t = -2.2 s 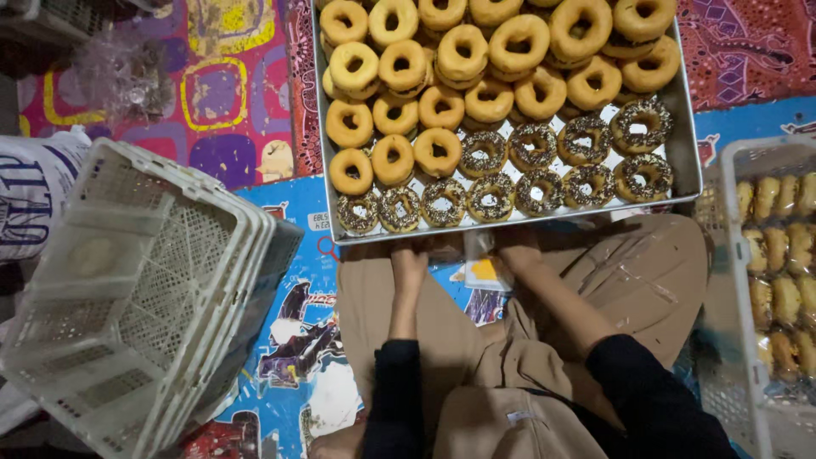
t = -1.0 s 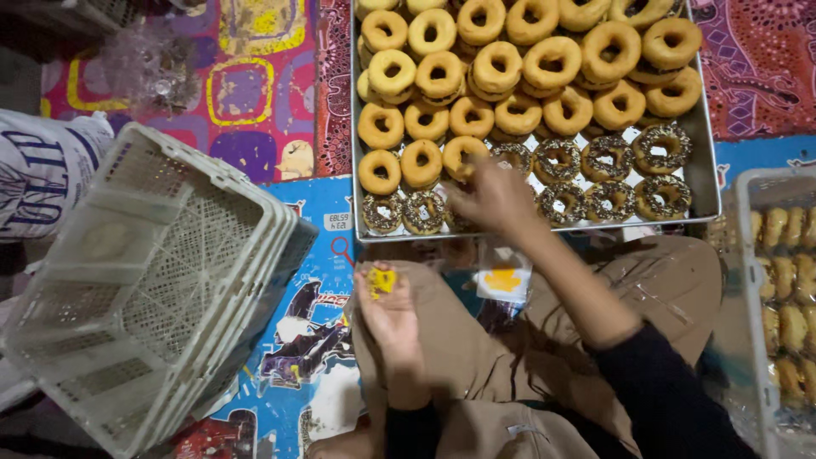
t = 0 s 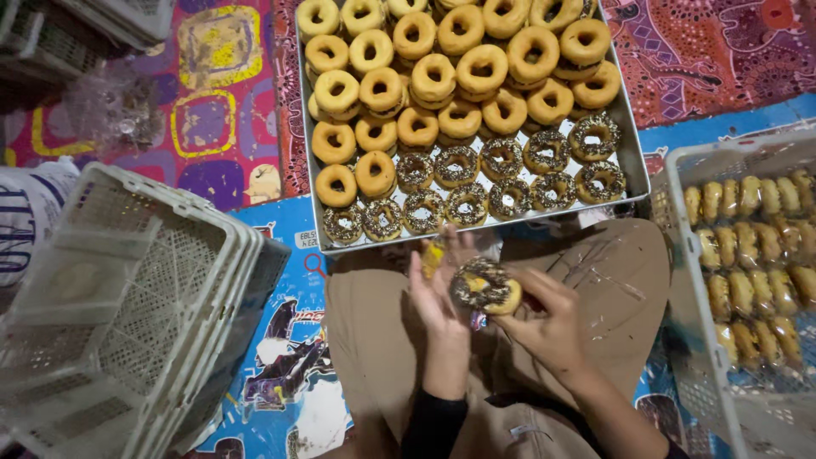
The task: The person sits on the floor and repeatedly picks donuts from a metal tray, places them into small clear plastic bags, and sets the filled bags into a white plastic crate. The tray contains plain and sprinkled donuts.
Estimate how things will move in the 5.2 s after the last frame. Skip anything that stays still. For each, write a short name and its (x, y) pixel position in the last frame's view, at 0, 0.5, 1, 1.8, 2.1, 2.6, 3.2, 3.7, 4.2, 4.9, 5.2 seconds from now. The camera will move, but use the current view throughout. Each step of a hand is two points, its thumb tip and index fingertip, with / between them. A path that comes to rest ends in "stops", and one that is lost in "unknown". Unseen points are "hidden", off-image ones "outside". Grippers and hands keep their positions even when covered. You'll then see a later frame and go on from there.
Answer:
sprinkled donut: (486, 288) (438, 257) (501, 350) (429, 326) (466, 341) (407, 352) (443, 349) (399, 303) (497, 307) (677, 315) outside
small clear bag with yellow logo: (436, 260) (439, 259) (498, 344) (429, 322) (464, 338) (407, 349) (442, 348) (399, 306) (496, 309) (673, 315) outside
bunch of bagged donuts: hidden hidden (423, 256) (423, 256) (423, 256) (423, 256) (423, 256) (423, 256) (531, 273) (760, 309) outside
left hand: (417, 251)/(430, 238) (435, 261)/(452, 227) (492, 332)/(496, 316) (403, 312)/(427, 295) (447, 325)/(457, 317) (394, 331)/(409, 315) (402, 315)/(414, 317) (381, 323)/(365, 318) (415, 260)/(408, 253) (476, 323)/(455, 282) (437, 269)/(414, 248)
right hand: (486, 309)/(500, 263) (479, 291)/(492, 275) (488, 316)/(476, 296) (498, 317)/(484, 297) (455, 329)/(441, 301) (542, 263)/(539, 253) (439, 323)/(432, 290) (424, 308)/(425, 313) (422, 256)/(427, 237) (656, 330)/(691, 293) outside

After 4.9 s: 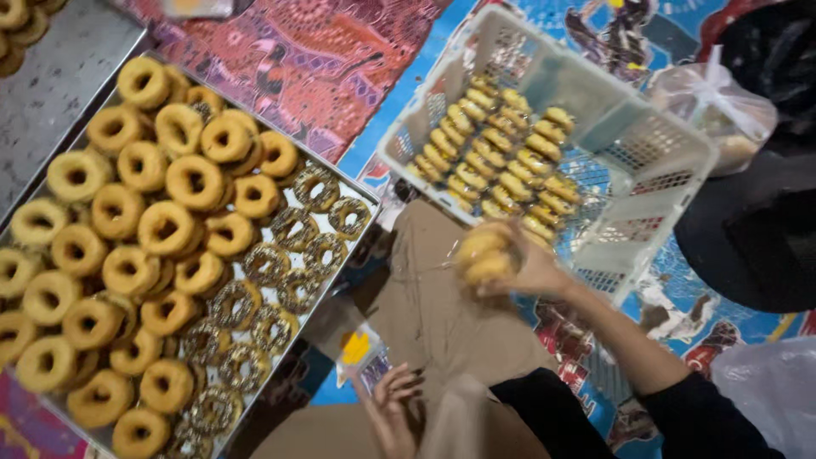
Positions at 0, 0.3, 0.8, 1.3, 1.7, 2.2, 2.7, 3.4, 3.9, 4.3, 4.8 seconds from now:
sprinkled donut: (486, 259) (595, 152) (563, 143) hidden hidden hidden hidden hidden hidden hidden hidden
sprinkled donut: (167, 385) (167, 385) (167, 385) (167, 385) (167, 385) (167, 385) (167, 385) outside outside outside hidden
small clear bag with yellow logo: (486, 259) (595, 152) (563, 143) hidden hidden hidden hidden hidden hidden hidden hidden
small clear bag with yellow logo: hidden hidden hidden hidden (359, 360) (345, 350) outside outside outside outside outside
bunch of bagged donuts: (485, 252) (604, 146) (570, 136) hidden hidden hidden hidden hidden hidden hidden hidden
left hand: (385, 392)/(348, 371) (330, 369)/(302, 367) (333, 377)/(318, 368) (361, 382)/(336, 368) (361, 373)/(343, 365) (353, 355)/(346, 350) outside outside outside/(228, 443) (357, 438)/(354, 420) outside/(369, 458)
right hand: (485, 281)/(482, 230) (593, 162)/(601, 128) (530, 154)/(563, 124) (361, 330)/(349, 326) (351, 335)/(343, 320) (378, 357)/(370, 354) outside outside/(277, 438) outside outside (365, 440)/(334, 440)

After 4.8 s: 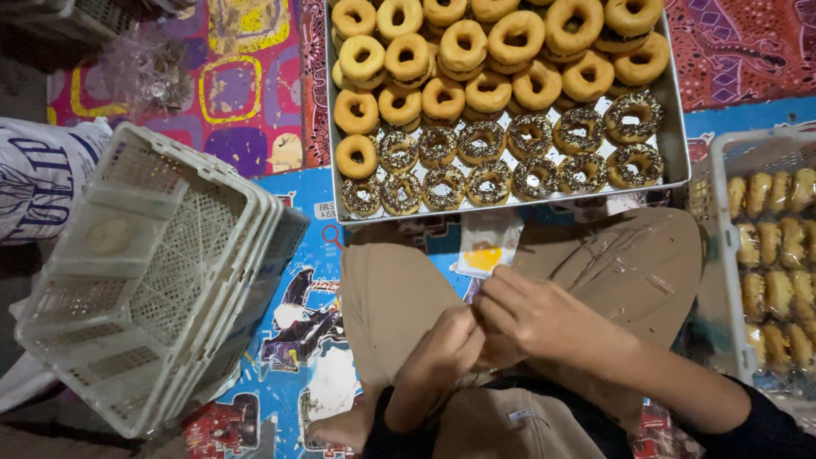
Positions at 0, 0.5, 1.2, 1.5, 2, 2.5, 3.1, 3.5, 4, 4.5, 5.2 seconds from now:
sprinkled donut: hidden hidden (433, 291) (438, 296) (453, 297) (460, 276) (476, 247) (458, 281) (409, 291) hidden hidden
small clear bag with yellow logo: (457, 302) (429, 272) (433, 291) (438, 296) (453, 297) (460, 275) (476, 247) (458, 281) (409, 293) hidden hidden
small clear bag with yellow logo: hidden hidden hidden hidden hidden hidden hidden hidden hidden (481, 251) (401, 270)
left hand: (477, 323)/(476, 326) (443, 299)/(389, 268) (406, 265)/(388, 248) (393, 272)/(401, 256) (431, 298)/(442, 300) (454, 308)/(455, 309) (484, 282)/(484, 282) (411, 254)/(412, 255) (385, 299)/(386, 298) (424, 212)/(425, 206) (380, 277)/(364, 265)
right hand: (510, 314)/(493, 290) (462, 283)/(450, 241) (456, 249)/(451, 254) (456, 260)/(452, 262) (460, 264)/(456, 265) (460, 256)/(459, 252) (500, 228)/(498, 232) (478, 240)/(478, 241) (441, 299)/(445, 305) (489, 226)/(495, 215) (418, 327)/(394, 282)

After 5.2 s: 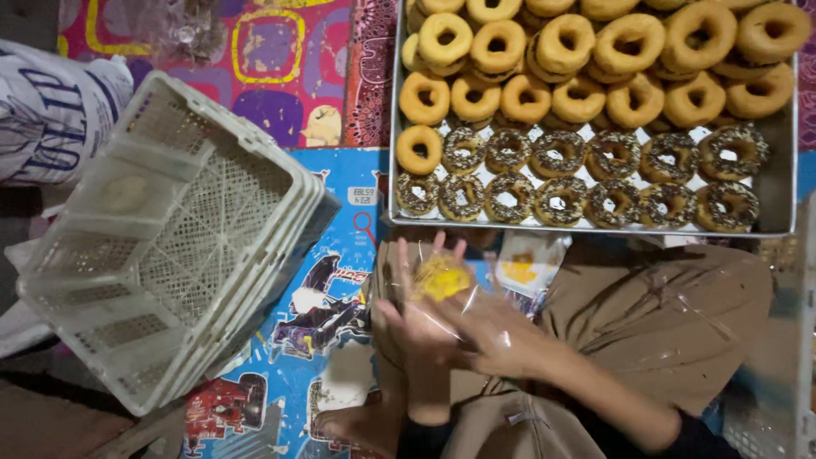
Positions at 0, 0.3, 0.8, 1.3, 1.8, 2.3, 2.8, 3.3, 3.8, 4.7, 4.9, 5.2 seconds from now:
sprinkled donut: (420, 149) (412, 144) (450, 261) (492, 269) (577, 373) (525, 345) (474, 318) (520, 358) (470, 277) hidden hidden hidden
small clear bag with yellow logo: (442, 283) (335, 276) (378, 261) (479, 260) (569, 364) (517, 338) (467, 312) (513, 359) (467, 275) hidden hidden hidden
small clear bag with yellow logo: hidden hidden hidden hidden hidden hidden hidden hidden hidden (515, 260) (522, 264) (513, 297)
left hand: (419, 288)/(399, 268) (310, 282)/(321, 272) (353, 267)/(365, 246) (467, 267)/(490, 226) (547, 327)/(563, 324) (543, 372)/(535, 372) (450, 307)/(454, 277) (488, 319)/(489, 312) (442, 282)/(441, 281) (493, 244)/(481, 238) (538, 282)/(540, 274) (483, 292)/(497, 276)
right hand: (454, 349)/(434, 296) (402, 163)/(430, 141) (459, 280)/(469, 224) (521, 308)/(533, 266) (558, 338)/(556, 310) (585, 397)/(562, 355) (632, 308)/(634, 290) (514, 337)/(516, 287) (499, 284)/(495, 283) (529, 259)/(528, 250) (526, 296)/(519, 286) (509, 357)/(514, 307)

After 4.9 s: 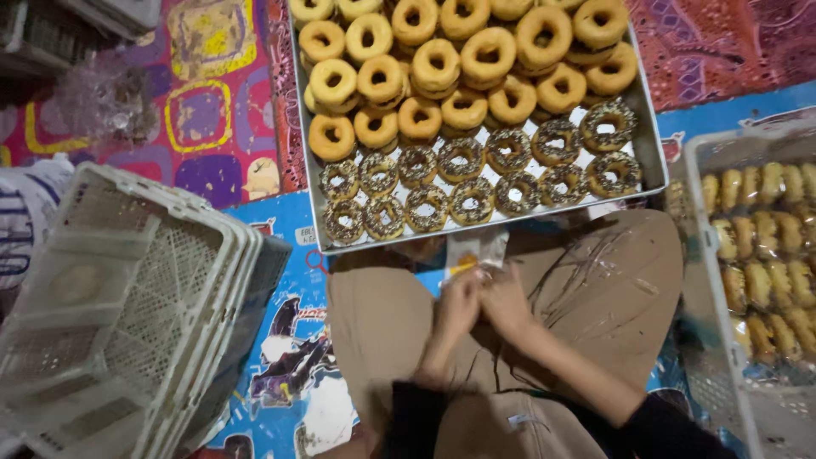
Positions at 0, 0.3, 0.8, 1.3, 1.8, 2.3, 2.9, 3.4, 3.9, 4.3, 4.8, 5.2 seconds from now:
sprinkled donut: (507, 150) (507, 150) (510, 141) (453, 295) (415, 287) (412, 292) (499, 356) (474, 342) (449, 297) (441, 342) (399, 308) (442, 296)
small clear bag with yellow logo: (469, 263) (461, 295) (388, 276) (414, 270) (402, 280) (406, 284) (496, 346) (476, 329) (448, 295) (441, 346) (401, 311) (439, 300)
bunch of bagged donuts: hidden (425, 248) (425, 248) (425, 248) (425, 248) (425, 248) (425, 248) (425, 248) (425, 248) (425, 248) (425, 248) (460, 260)
left hand: (483, 276)/(485, 268) (436, 297)/(446, 279) (366, 272)/(375, 264) (394, 265)/(395, 243) (405, 301)/(422, 223) (403, 290)/(422, 246) (489, 320)/(497, 315) (457, 328)/(464, 321) (438, 337)/(394, 302) (411, 294)/(420, 295) (379, 317)/(380, 321) (417, 239)/(413, 233)
right hand: (482, 292)/(474, 284) (466, 352)/(461, 304) (501, 160)/(538, 145) (475, 318)/(485, 278) (450, 308)/(460, 278) (448, 319)/(452, 287) (483, 316)/(481, 299) (511, 294)/(503, 279) (446, 323)/(447, 263) (448, 295)/(445, 290) (420, 310)/(429, 317) (428, 241)/(438, 232)

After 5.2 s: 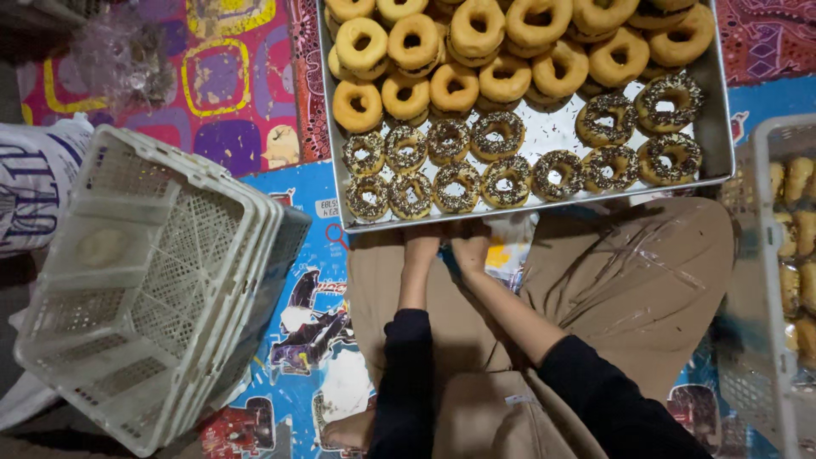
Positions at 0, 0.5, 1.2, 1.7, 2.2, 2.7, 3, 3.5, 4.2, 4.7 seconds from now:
sprinkled donut: (458, 281) (512, 270) hidden hidden hidden hidden hidden hidden hidden hidden
sprinkled donut: (496, 135) (496, 135) (496, 135) (496, 135) (496, 135) (496, 135) (496, 135) (496, 135) (478, 133) (453, 281)
small clear bag with yellow logo: (458, 283) (512, 270) hidden hidden hidden hidden hidden hidden hidden hidden
small clear bag with yellow logo: hidden hidden hidden hidden hidden (478, 248) (480, 246) (512, 261) (361, 264) (402, 256)
bunch of bagged donuts: (483, 245) (525, 262) (760, 381) (752, 382) (770, 385) stops
left hand: (437, 216)/(433, 210) (510, 275)/(489, 247) (551, 294)/(565, 289) (526, 283)/(538, 279) (455, 258)/(442, 245) (477, 256)/(463, 253) (476, 253)/(462, 250) (525, 300)/(530, 277) (329, 258)/(344, 247) (377, 250)/(390, 229)
right hand: (449, 219)/(460, 211) (508, 275)/(525, 244) (732, 384)/(775, 370) (737, 394)/(762, 380) (635, 298)/(650, 298) (477, 215)/(474, 197) (481, 221)/(483, 213) (517, 298)/(504, 268) (468, 155)/(506, 110) (458, 300)/(472, 256)

